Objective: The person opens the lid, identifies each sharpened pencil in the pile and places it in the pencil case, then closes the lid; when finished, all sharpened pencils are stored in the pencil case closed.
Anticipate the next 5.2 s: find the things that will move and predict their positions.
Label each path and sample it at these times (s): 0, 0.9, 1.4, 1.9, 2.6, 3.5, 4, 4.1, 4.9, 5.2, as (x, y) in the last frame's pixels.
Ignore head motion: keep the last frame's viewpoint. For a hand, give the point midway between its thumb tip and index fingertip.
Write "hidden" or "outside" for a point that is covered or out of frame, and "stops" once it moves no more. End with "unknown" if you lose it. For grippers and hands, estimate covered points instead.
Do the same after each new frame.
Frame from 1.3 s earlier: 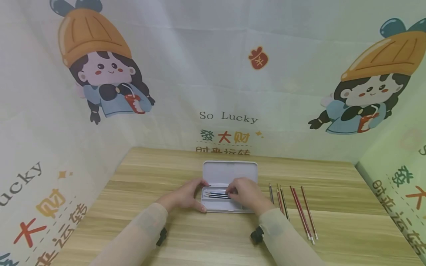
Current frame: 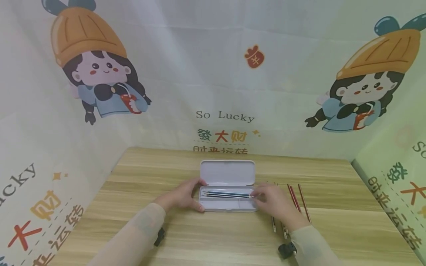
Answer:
dark green pencil: (283, 208) (283, 208) (283, 208) (285, 210) (287, 209) (288, 207) (285, 203) (282, 201) (269, 199) (264, 197)
right hand: (244, 194) (260, 197) (269, 198) (272, 197) (272, 197) (274, 194) (270, 193) (268, 193) (255, 193) (250, 192)

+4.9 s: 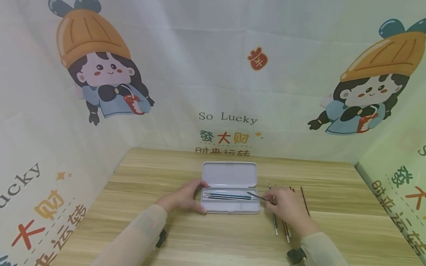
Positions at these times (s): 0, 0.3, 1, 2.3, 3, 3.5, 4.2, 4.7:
dark green pencil: (271, 202) (266, 199) (253, 197) (235, 193) (228, 192) stops
right hand: (257, 195) (252, 194) (243, 192) (227, 189) (221, 190) (225, 190) (243, 193) (256, 192)

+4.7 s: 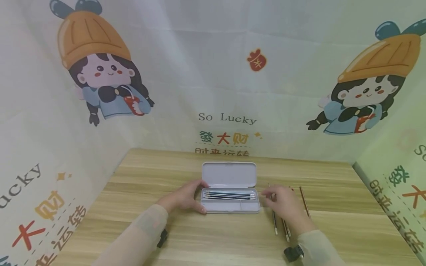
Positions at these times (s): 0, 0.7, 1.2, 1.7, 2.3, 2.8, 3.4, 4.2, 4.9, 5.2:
red striped pencil: (284, 225) (284, 225) (281, 215) (282, 214) (283, 214) (284, 212) (279, 208) (269, 203) (252, 197) (243, 195)
right hand: (255, 192) (268, 197) (266, 198) (267, 197) (268, 197) (266, 194) (261, 190) (250, 191) (237, 192) (232, 190)

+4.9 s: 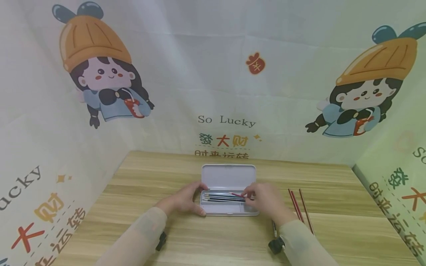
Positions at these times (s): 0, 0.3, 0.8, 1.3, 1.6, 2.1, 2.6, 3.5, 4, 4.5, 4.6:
red striped pencil: (252, 199) (243, 197) (232, 197) (225, 197) stops
silver-gray pencil: (275, 228) (275, 228) (275, 228) (275, 228) (275, 228) (275, 228) (275, 228) (275, 228) (273, 212) stops
right hand: (237, 194) (231, 192) (221, 191) (217, 192) (218, 192) (231, 190) (241, 191) (259, 198) stops

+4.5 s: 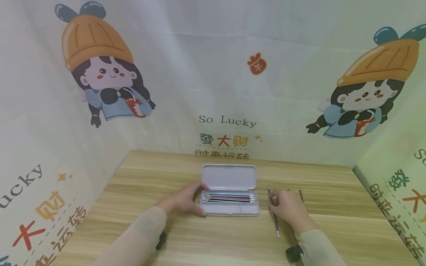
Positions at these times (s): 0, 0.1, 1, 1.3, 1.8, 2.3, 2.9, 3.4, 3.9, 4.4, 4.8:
silver-gray pencil: (274, 212) (274, 212) (276, 208) (271, 205) (256, 201) (242, 198) (231, 196) stops
right hand: (261, 197) (262, 197) (261, 194) (257, 195) (247, 195) (236, 195) (223, 193) (219, 193) (234, 174) (245, 169) (247, 172)

